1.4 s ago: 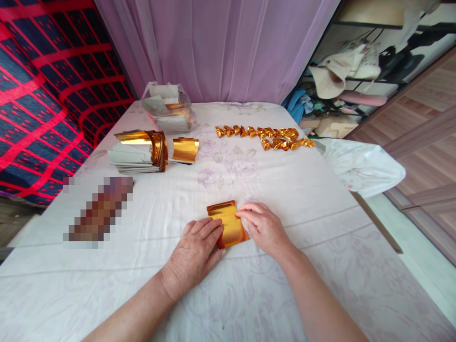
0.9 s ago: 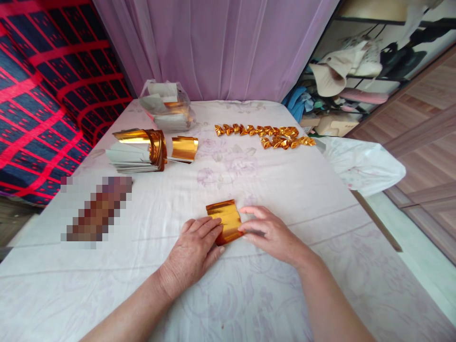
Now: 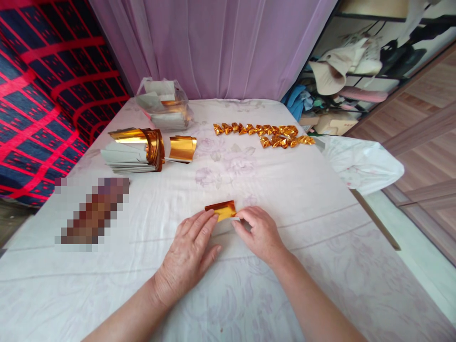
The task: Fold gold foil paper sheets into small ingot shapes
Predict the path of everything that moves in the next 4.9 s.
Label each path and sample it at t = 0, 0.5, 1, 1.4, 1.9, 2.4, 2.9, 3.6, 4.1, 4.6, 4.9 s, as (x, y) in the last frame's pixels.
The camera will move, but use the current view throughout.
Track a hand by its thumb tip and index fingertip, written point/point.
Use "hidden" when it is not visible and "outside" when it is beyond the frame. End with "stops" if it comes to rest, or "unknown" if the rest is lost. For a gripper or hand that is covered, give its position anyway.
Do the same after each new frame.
left hand: (219, 245)/(222, 221) (238, 268)/(234, 234) stops
right hand: (236, 220)/(237, 225) (236, 218)/(236, 222) (236, 217)/(237, 222) (236, 217)/(237, 222) (236, 217)/(237, 222) (235, 217)/(237, 223) (235, 217)/(236, 222) (235, 217)/(235, 216) stops

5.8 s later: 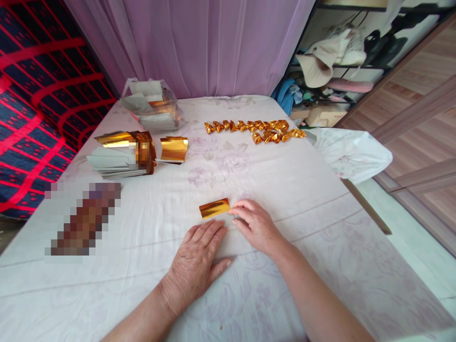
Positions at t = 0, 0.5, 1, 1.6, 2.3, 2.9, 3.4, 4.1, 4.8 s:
left hand: (231, 260)/(227, 231) (220, 256)/(222, 233) (219, 255)/(222, 232) (209, 250)/(213, 239) (208, 247)/(211, 240) (209, 248)/(214, 232) (216, 254)/(217, 231) (210, 254)/(215, 231) (215, 245)/(220, 231)
right hand: (235, 219)/(227, 214) (236, 218)/(228, 215) (228, 222)/(227, 215) (229, 221)/(228, 215) (223, 225)/(227, 215) (236, 221)/(227, 217) (218, 248)/(213, 220) (222, 246)/(221, 216) (220, 248)/(221, 215)

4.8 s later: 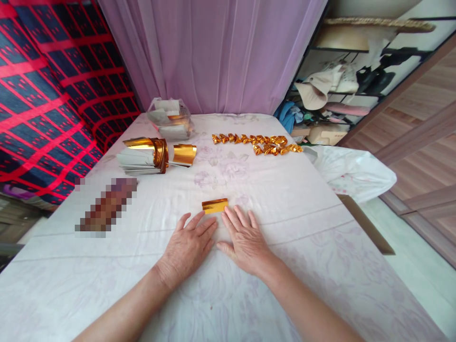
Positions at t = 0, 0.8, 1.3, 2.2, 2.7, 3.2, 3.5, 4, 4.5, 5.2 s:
left hand: (213, 237)/(218, 226) (217, 238)/(216, 218) (213, 242)/(213, 221) (213, 241)/(213, 221) (213, 240)/(213, 220) (212, 240)/(213, 221) (217, 244)/(216, 222) (211, 243)/(216, 224) (206, 222)/(206, 216) (208, 225)/(210, 215)
right hand: (216, 241)/(220, 213) (216, 240)/(221, 213) (219, 233)/(217, 213) (226, 226)/(226, 211) (217, 235)/(214, 217) (228, 232)/(228, 216) (223, 238)/(222, 218) (230, 229)/(229, 220) (231, 226)/(229, 222) (237, 207)/(230, 203)

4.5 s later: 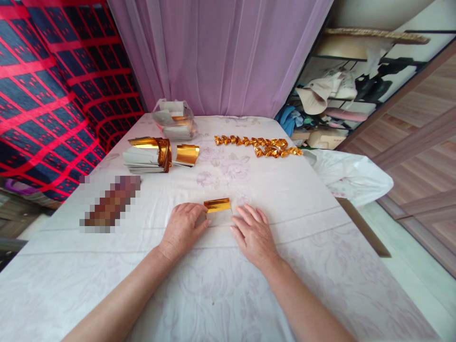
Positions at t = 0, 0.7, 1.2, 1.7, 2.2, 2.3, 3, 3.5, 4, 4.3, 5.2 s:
gold foil paper sheet with white back: (218, 210) (219, 211) (219, 212) (221, 214) (222, 212) (224, 212) (212, 204) (208, 202) (213, 208) (214, 213) (221, 210)
left hand: (208, 221)/(208, 215) (210, 224)/(212, 214) (210, 222)/(213, 216) (211, 222)/(216, 214) (217, 231)/(221, 224) (220, 234)/(221, 226) (216, 231)/(214, 205) (215, 223)/(220, 222) (208, 220)/(209, 231) (208, 219)/(214, 217) (214, 229)/(218, 216)
right hand: (233, 226)/(231, 221) (239, 207)/(232, 204) (235, 210)/(231, 213) (235, 212)/(234, 216) (237, 208)/(235, 212) (238, 205)/(236, 210) (227, 213)/(221, 215) (219, 219)/(212, 218) (233, 209)/(231, 193) (231, 208)/(229, 206) (233, 210)/(236, 216)

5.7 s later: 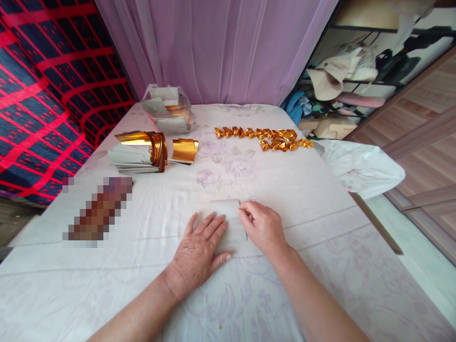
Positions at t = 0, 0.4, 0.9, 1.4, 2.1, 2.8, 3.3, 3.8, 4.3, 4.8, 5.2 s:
left hand: (230, 254)/(227, 224) (229, 253)/(228, 224) (229, 252)/(229, 224) (237, 254)/(230, 220) (228, 250)/(219, 223) (221, 243)/(218, 224) (218, 239)/(217, 224) (220, 242)/(217, 223) (221, 240)/(219, 222) (218, 231)/(220, 229) (217, 224)/(218, 225)
right hand: (240, 210)/(240, 214) (238, 215)/(236, 218) (235, 215)/(234, 216) (235, 216)/(235, 218) (244, 216)/(240, 217) (237, 216)/(238, 215) (254, 223)/(238, 217) (252, 228)/(231, 222) (247, 234)/(232, 220) (240, 229)/(232, 222) (238, 222)/(236, 225)

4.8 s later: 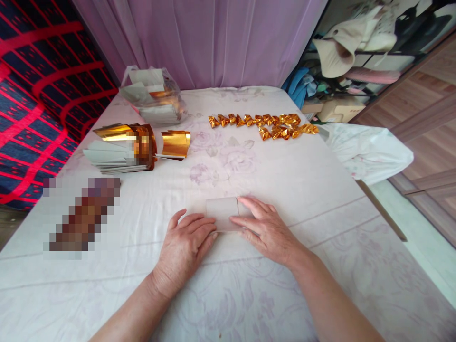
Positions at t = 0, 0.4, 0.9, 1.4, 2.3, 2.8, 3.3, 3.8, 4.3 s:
left hand: (214, 234)/(217, 230) (213, 226)/(215, 226) (211, 223)/(209, 218) (227, 247)/(230, 229) (226, 246)/(229, 228) (224, 245)/(230, 228) (225, 244)/(229, 229) (225, 244)/(229, 229) (218, 244)/(224, 230)
right hand: (239, 229)/(230, 221) (236, 221)/(235, 224) (237, 218)/(240, 226) (237, 217)/(239, 225) (239, 218)/(238, 214) (239, 222)/(235, 221) (238, 223)/(235, 221) (252, 218)/(241, 216) (235, 221)/(228, 225)

